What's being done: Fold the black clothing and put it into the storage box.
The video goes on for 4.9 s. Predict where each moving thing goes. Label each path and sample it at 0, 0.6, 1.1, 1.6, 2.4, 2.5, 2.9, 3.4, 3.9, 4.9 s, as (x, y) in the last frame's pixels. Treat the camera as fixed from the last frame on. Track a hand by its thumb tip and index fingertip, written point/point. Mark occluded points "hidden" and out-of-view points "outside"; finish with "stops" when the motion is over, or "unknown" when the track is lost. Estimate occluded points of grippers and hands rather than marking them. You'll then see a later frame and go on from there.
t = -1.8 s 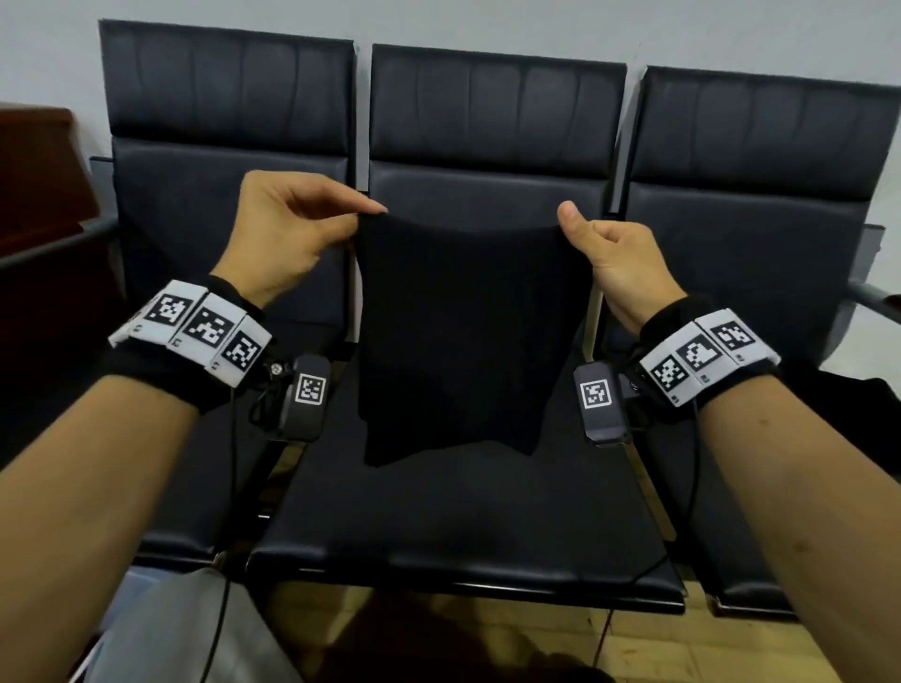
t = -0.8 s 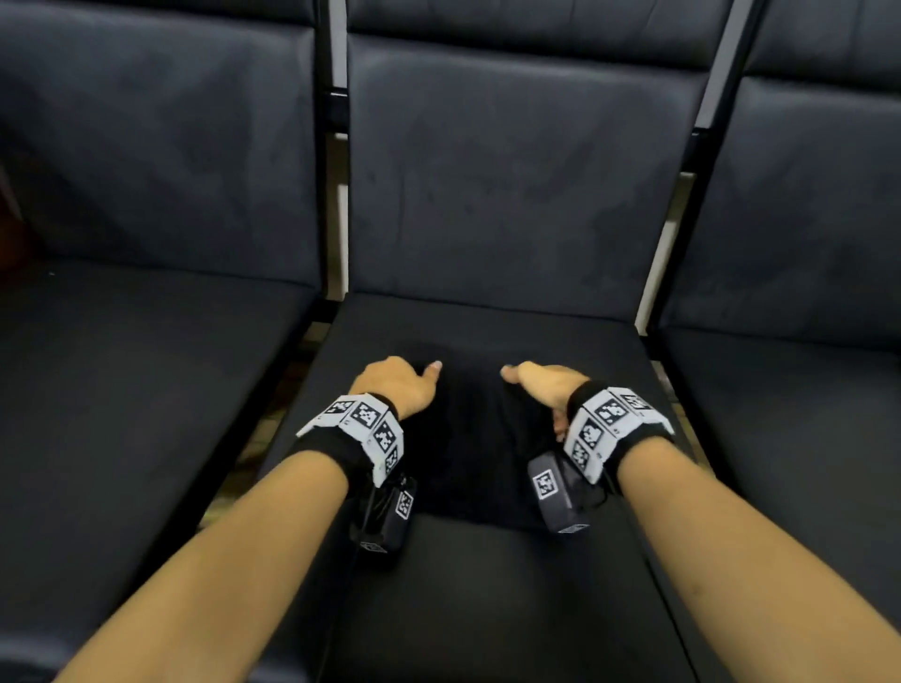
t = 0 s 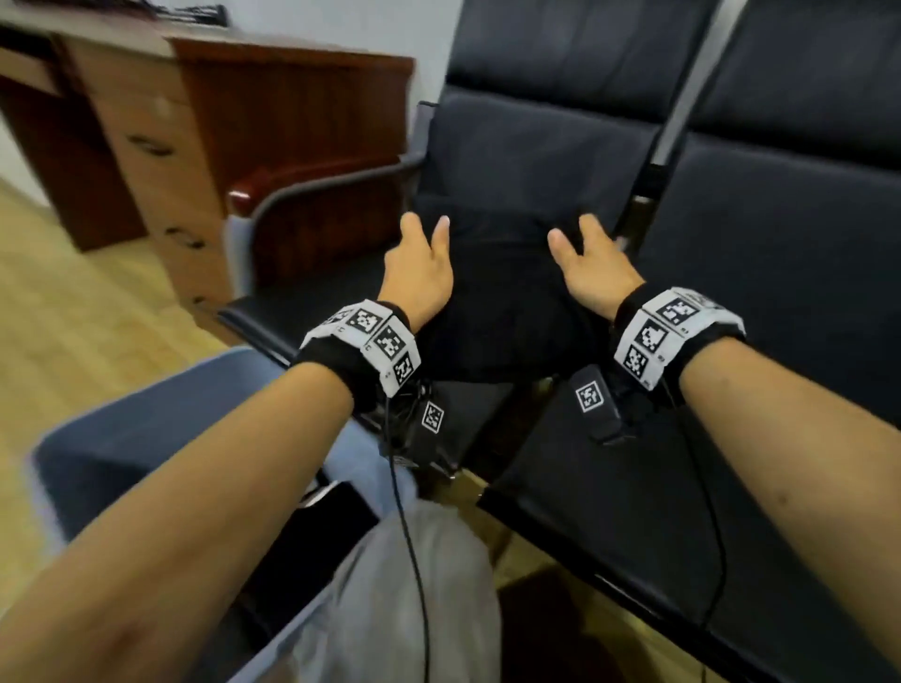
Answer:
black garment: (500, 296) (233, 470) (305, 533) (299, 526) hidden hidden hidden hidden hidden hidden
black T-shirt: outside outside outside outside outside outside outside outside (891, 430) outside
left hand: (442, 218)/(428, 238) (184, 453)/(183, 471) (267, 531)/(249, 547) (243, 445)/(237, 465) outside outside outside outside (829, 285)/(847, 287) (800, 8)/(798, 35)
right hand: (552, 229)/(579, 216) (263, 409)/(276, 403) (332, 492)/(339, 459) (275, 421)/(283, 424) outside outside outside outside outside outside

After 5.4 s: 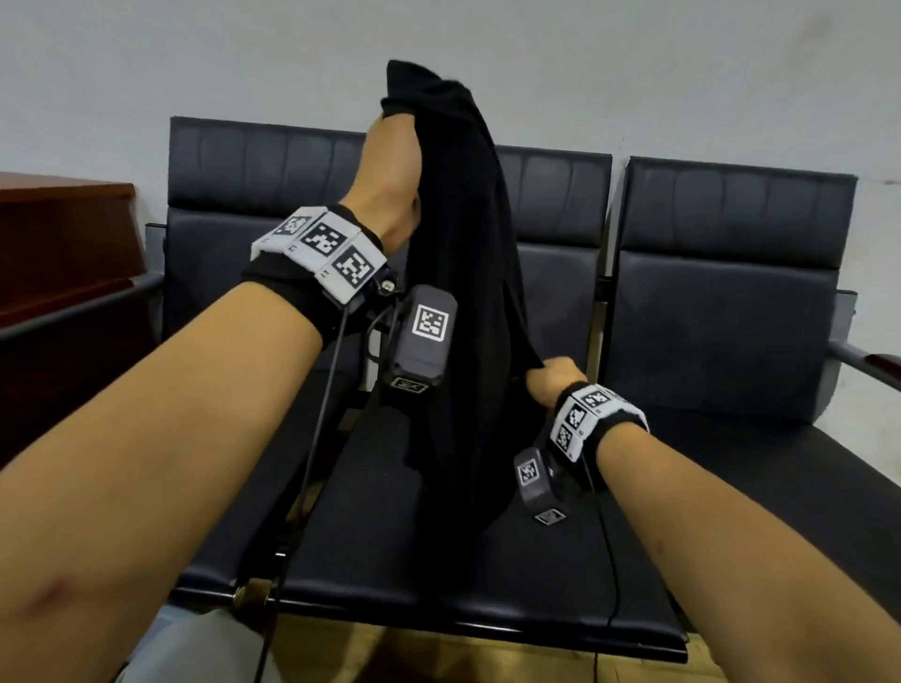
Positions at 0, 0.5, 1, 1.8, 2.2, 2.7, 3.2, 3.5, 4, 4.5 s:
black T-shirt: (467, 303) (421, 326) (439, 249) (444, 444) (437, 494) (449, 491) (442, 490) (438, 458) (450, 382) (472, 377)
left hand: (419, 118)/(448, 116) (248, 100)/(278, 99) outside (383, 377)/(368, 385) (358, 478)/(337, 473) (383, 450)/(363, 456) (331, 383)/(322, 391) (307, 315)/(303, 322) (294, 267)/(282, 250) (307, 241)/(298, 251)
right hand: (527, 377)/(537, 382) (590, 297)/(597, 294) (679, 131)/(803, 6) (521, 396)/(526, 402) (519, 478)/(539, 481) (516, 467)/(544, 478) (573, 400)/(580, 399) (606, 336)/(596, 329) (631, 306)/(628, 285) (667, 280)/(664, 289)

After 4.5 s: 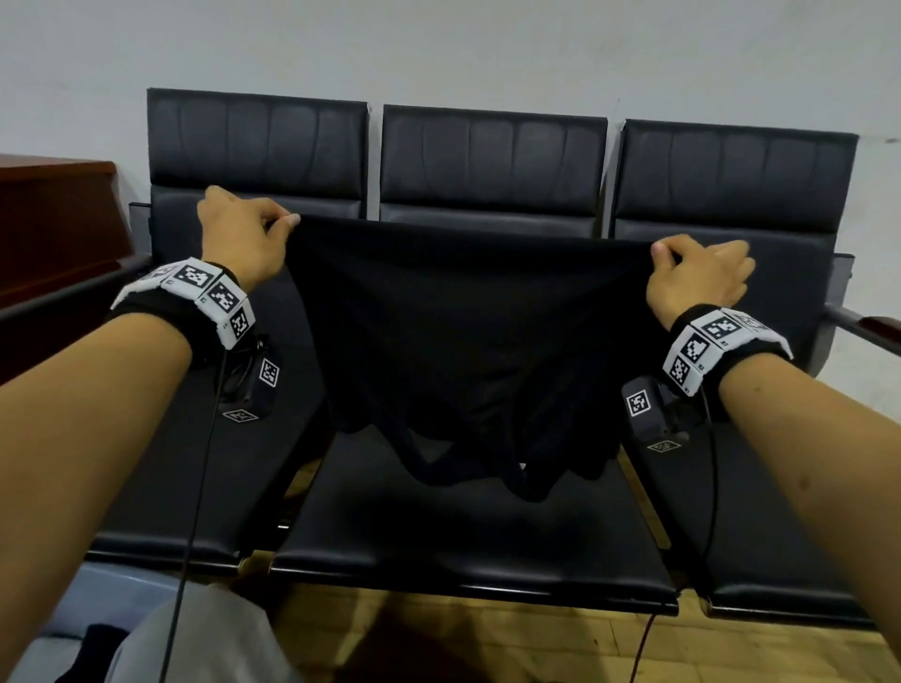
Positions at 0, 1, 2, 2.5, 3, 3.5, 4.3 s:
black T-shirt: (465, 345) (464, 437) (444, 427) (470, 434) (458, 381) (459, 381) (484, 478)
left hand: (293, 212)/(285, 223) (315, 432)/(312, 443) (474, 473)/(468, 447) (445, 414)/(451, 405) (400, 315)/(418, 302) (409, 321)/(425, 315) (422, 447)/(419, 451)
right hand: (663, 243)/(659, 253) (617, 448)/(628, 465) (452, 415)/(462, 395) (469, 389)/(479, 391) (471, 316)/(477, 295) (485, 346)/(487, 338) (545, 455)/(555, 458)

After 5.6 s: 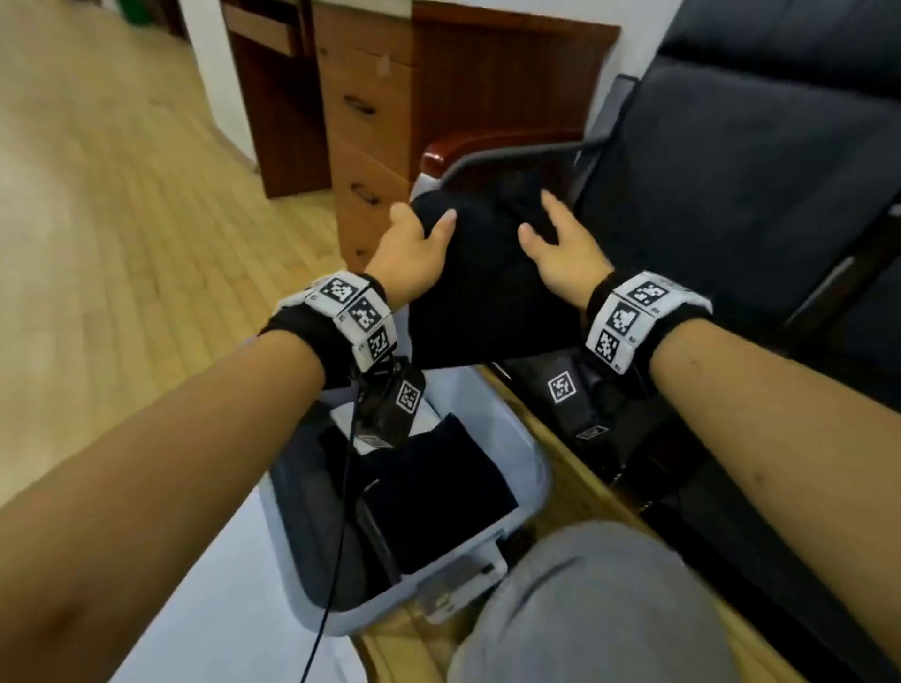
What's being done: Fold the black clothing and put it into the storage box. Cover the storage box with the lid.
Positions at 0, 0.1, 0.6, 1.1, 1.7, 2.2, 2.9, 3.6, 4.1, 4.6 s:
black T-shirt: (486, 279) (430, 314) (391, 408) (390, 428) (397, 410) (397, 410) (397, 410) hidden hidden hidden
white plastic lid: (225, 613) (225, 613) (225, 613) (225, 613) (225, 613) (185, 669) (129, 630) (292, 393) (345, 423) (375, 450)
left hand: (457, 203)/(424, 220) (401, 243)/(380, 259) (357, 384)/(339, 394) (350, 414)/(334, 426) (184, 458)/(197, 457) outside (45, 588)/(7, 626) (296, 298)/(298, 326) (240, 433)/(209, 475) (262, 450)/(260, 455)
right hand: (518, 226)/(539, 193) (453, 265)/(466, 233) (398, 369)/(411, 343) (410, 386)/(423, 375) (292, 401)/(295, 415) (192, 491)/(183, 491) (191, 508)/(192, 520) (379, 377)/(373, 347) (452, 378)/(444, 369) (496, 413)/(508, 408)

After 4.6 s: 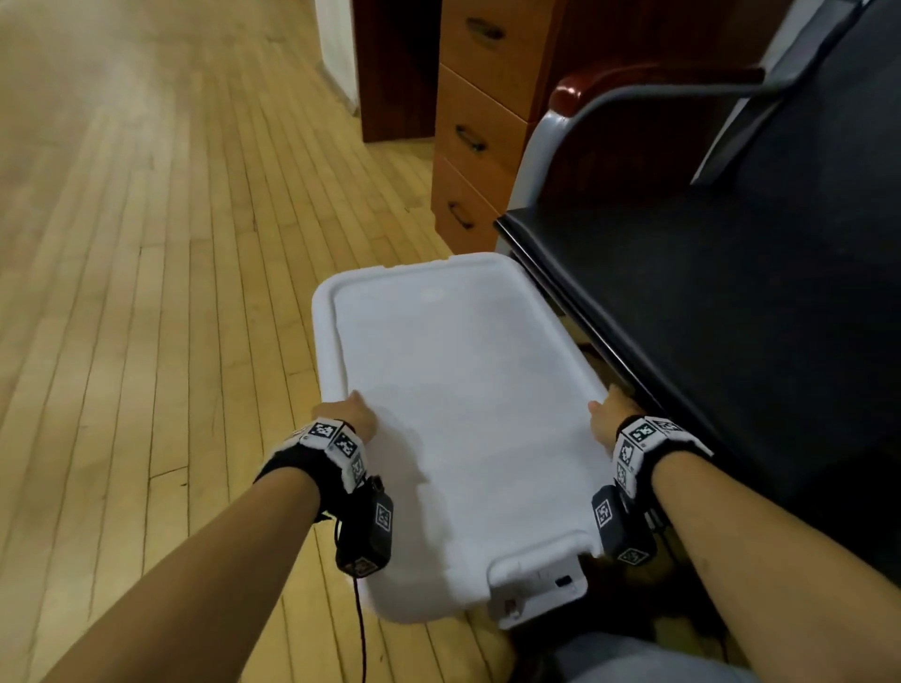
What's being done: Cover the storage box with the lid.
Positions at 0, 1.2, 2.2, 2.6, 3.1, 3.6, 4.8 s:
blue-gray storage box: (514, 584) (379, 549) (409, 558) hidden hidden hidden (530, 607)
white plastic lid: (458, 423) (349, 411) (354, 416) (354, 408) (354, 408) (354, 408) (468, 445)
left hand: (342, 399)/(338, 403) (481, 591)/(460, 457) (429, 461)/(430, 429) (313, 268)/(292, 257) (315, 251)/(294, 285) (321, 266)/(307, 268) (380, 375)/(316, 394)
right hand: (600, 407)/(612, 403) (490, 453)/(493, 423) (486, 419)/(504, 385) (369, 322)/(389, 294) (365, 322)/(387, 299) (366, 331)/(388, 302) (624, 439)/(606, 430)

